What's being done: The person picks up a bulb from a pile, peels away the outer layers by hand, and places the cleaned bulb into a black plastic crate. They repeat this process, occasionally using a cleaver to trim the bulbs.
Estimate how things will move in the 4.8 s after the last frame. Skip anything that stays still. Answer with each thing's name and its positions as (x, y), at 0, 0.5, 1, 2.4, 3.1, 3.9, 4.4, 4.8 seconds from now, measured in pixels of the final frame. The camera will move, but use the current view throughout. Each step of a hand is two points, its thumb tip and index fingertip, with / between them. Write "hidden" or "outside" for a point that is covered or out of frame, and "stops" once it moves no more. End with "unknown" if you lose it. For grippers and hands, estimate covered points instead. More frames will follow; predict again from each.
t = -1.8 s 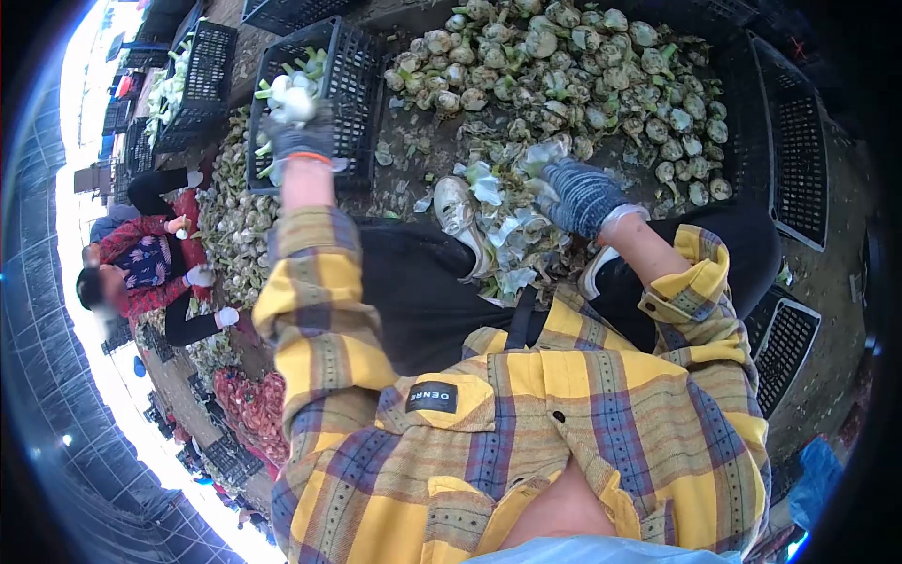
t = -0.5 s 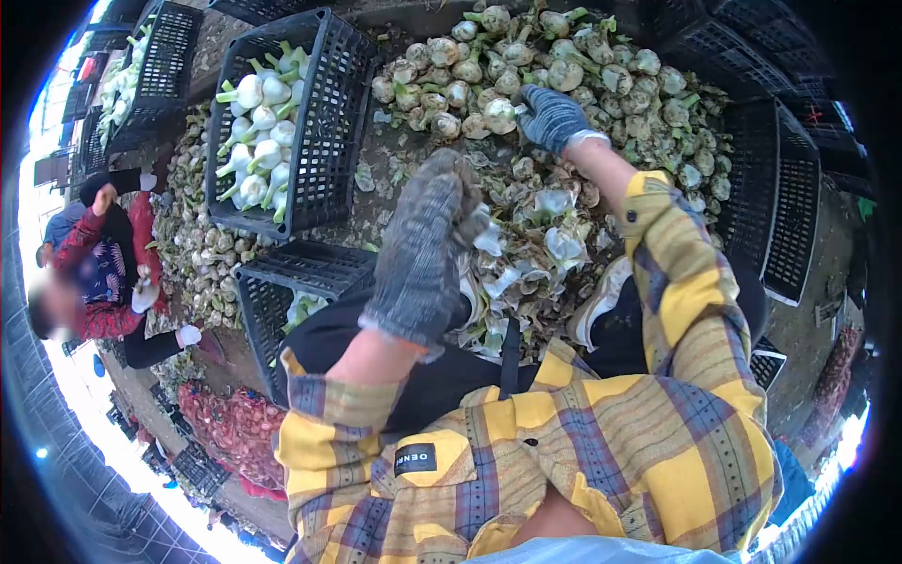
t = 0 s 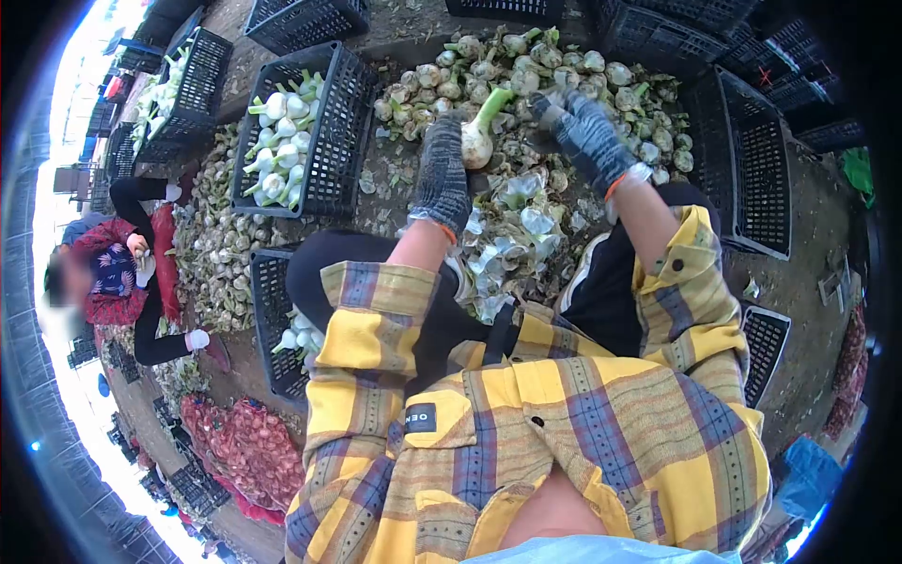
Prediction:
garlic bulb with green stem: (475, 144) (509, 169) (502, 169) (513, 170) (476, 168) (515, 191) (514, 185) (504, 172)
left hand: (447, 117)/(466, 121) (495, 151)/(496, 144) (489, 150)/(480, 152) (496, 148)/(513, 152) (442, 136)/(458, 137) (503, 154)/(510, 150) (514, 157)/(505, 152) (489, 144)/(493, 141)
right hand: (534, 107)/(528, 102) (520, 152)/(515, 163) (525, 168)/(521, 162) (541, 154)/(534, 159) (529, 196)/(524, 179) (531, 177)/(530, 190) (533, 179)/(543, 173) (552, 147)/(550, 155)

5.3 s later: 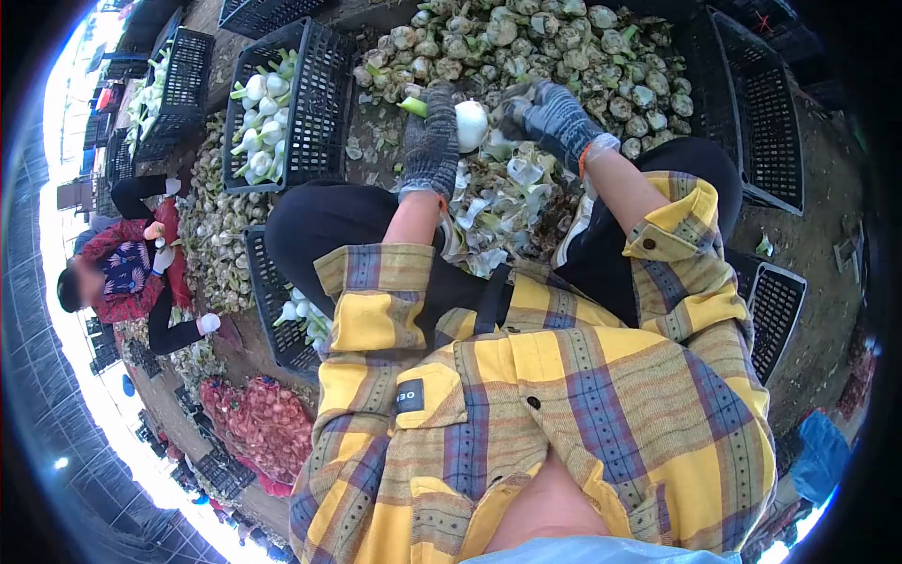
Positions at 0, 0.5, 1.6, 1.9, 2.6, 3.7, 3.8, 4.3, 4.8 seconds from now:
garlic bulb with green stem: (469, 124) (465, 125) (466, 125) (455, 129) (459, 132) (454, 131) (457, 133) (442, 136) (445, 130)
left hand: (438, 88)/(446, 96) (447, 90)/(448, 91) (437, 94)/(458, 93) (413, 96)/(440, 92) (425, 96)/(448, 107) (417, 103)/(440, 96) (424, 104)/(444, 98) (402, 98)/(431, 95) (408, 92)/(435, 92)
right hand: (507, 105)/(506, 103) (480, 111)/(477, 131) (492, 114)/(479, 120) (492, 136)/(492, 144) (492, 141)/(477, 126) (468, 136)/(469, 130) (469, 133)/(469, 118) (460, 113)/(454, 126) (463, 124)/(456, 107)

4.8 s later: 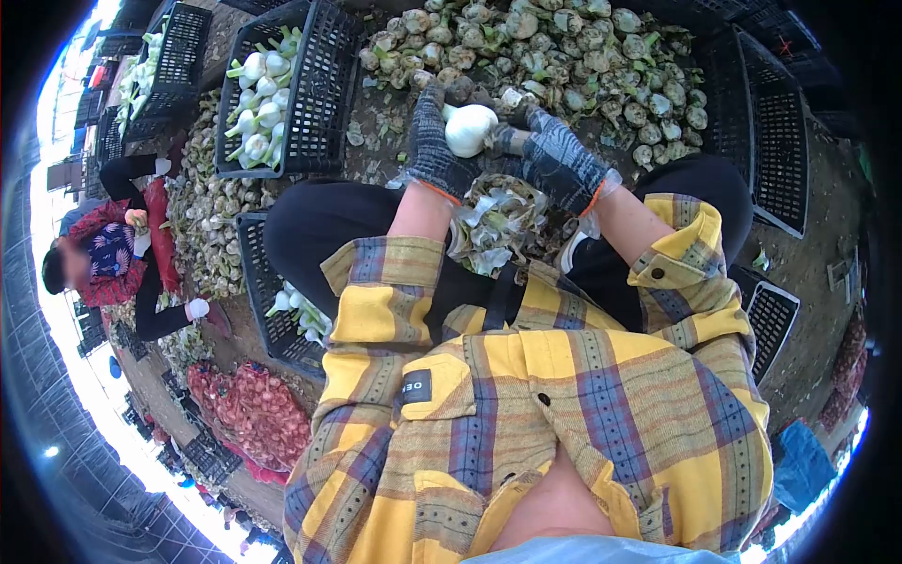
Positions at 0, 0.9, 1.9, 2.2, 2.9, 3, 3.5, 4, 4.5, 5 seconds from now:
garlic bulb with green stem: (471, 130) (437, 133) hidden hidden hidden hidden hidden hidden hidden hidden
garlic bulb with green stem: hidden hidden hidden (558, 82) (445, 77) (448, 75) (454, 77) (455, 78) (443, 70) (462, 72)
left hand: (430, 83)/(460, 87) (389, 113)/(426, 109) (392, 49)/(425, 49) (407, 51)/(431, 52) (414, 54)/(431, 52) (418, 59)/(433, 55) (431, 65)/(430, 51) (438, 55)/(449, 58) (454, 61)/(451, 56) (435, 58)/(469, 68)
right hand: (495, 128)/(485, 107) (501, 180)/(504, 157) (556, 73)/(570, 86) (549, 72)/(554, 79) (480, 81)/(485, 91) (473, 64)/(475, 81) (464, 69)/(473, 83) (473, 74)/(480, 78) (489, 68)/(497, 62) (499, 74)/(487, 70)

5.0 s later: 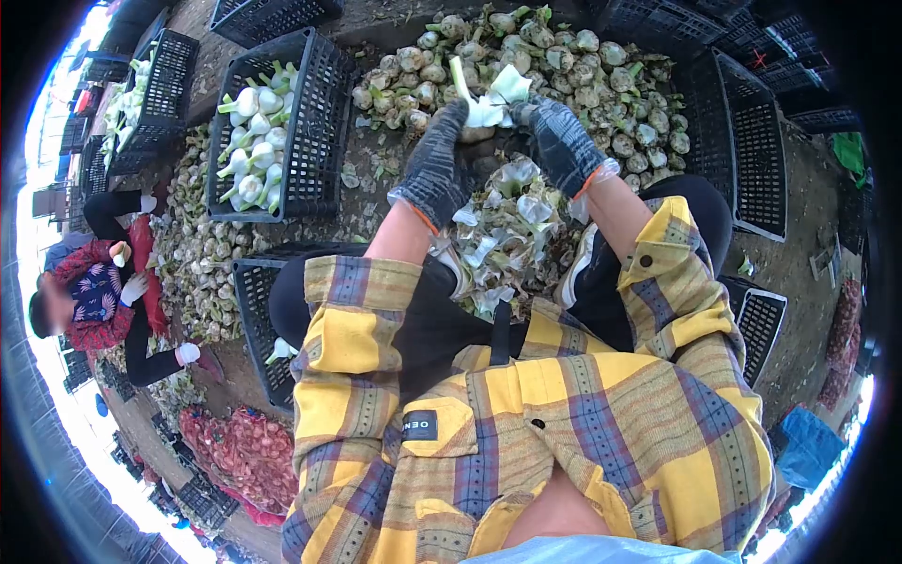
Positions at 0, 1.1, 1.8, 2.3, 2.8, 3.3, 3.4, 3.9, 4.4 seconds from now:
garlic bulb with green stem: (479, 120) (426, 127) (473, 143) (472, 144) (474, 143) (459, 137) (465, 138) (468, 138) (477, 133)
left hand: (456, 106)/(484, 116) (383, 94)/(420, 100) (461, 126)/(461, 102) (469, 118)/(466, 104) (476, 118)/(465, 105) (437, 105)/(451, 107) (441, 104)/(452, 100) (447, 109)/(442, 110) (465, 108)/(456, 116)
right hand: (514, 122)/(502, 118) (495, 159)/(495, 139) (494, 136)/(489, 140) (494, 135)/(493, 149) (500, 141)/(507, 124) (506, 118)/(493, 113) (495, 124)/(482, 121) (499, 140)/(498, 145) (489, 143)/(486, 149)

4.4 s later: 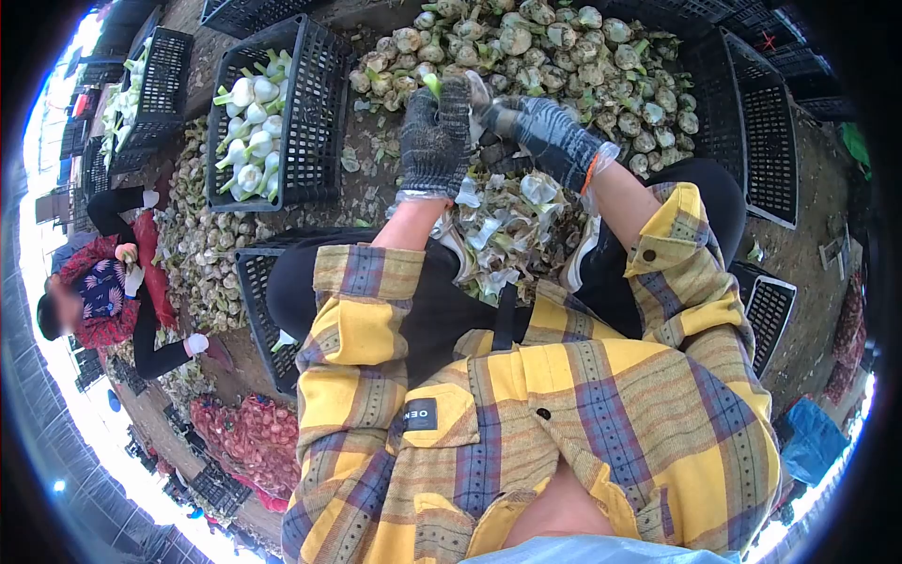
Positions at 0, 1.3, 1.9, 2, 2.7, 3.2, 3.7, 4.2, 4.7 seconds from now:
garlic bulb with green stem: (472, 113) (439, 112) (431, 104) (376, 111) hidden hidden hidden hidden hidden
garlic bulb with green stem: hidden hidden hidden hidden hidden hidden (512, 115) (505, 151) (535, 161)
left hand: (457, 87)/(450, 96) (403, 90)/(433, 90) (386, 73)/(421, 80) (335, 73)/(372, 76) (207, 212)/(215, 197) (402, 102)/(410, 96) (485, 126)/(470, 111) (497, 124)/(497, 124) (519, 142)/(511, 124)
right hand: (485, 123)/(483, 128) (486, 138)/(491, 116) (486, 202)/(483, 186) (509, 200)/(514, 189) (513, 184)/(512, 165) (523, 149)/(547, 123) (525, 133)/(522, 85) (569, 166)/(579, 127) (572, 149)/(561, 161)

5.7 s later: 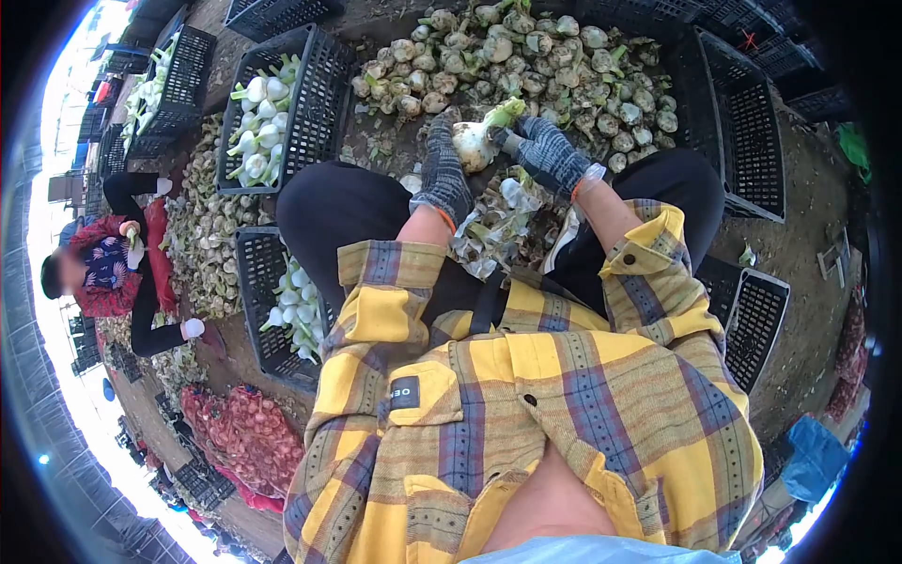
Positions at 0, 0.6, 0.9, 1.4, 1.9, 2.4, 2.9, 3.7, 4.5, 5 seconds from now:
garlic bulb with green stem: (471, 145) (476, 147) (483, 146) (495, 148) (489, 149) (455, 136) (445, 151) (478, 163) (469, 150) (444, 147)
left hand: (441, 117)/(470, 127) (475, 124)/(465, 119) (470, 122)/(493, 135) (480, 123)/(490, 130) (478, 124)/(483, 129) (424, 115)/(456, 119) (417, 112)/(435, 125) (470, 131)/(470, 137) (439, 124)/(469, 131) (412, 121)/(442, 122)
right hand: (492, 132)/(488, 126) (508, 136)/(501, 132) (516, 129)/(512, 121) (517, 122)/(516, 121) (518, 131)/(515, 119) (550, 103)/(539, 98) (497, 149)/(511, 125) (497, 162)/(502, 151) (508, 127)/(507, 122) (495, 170)/(499, 153)

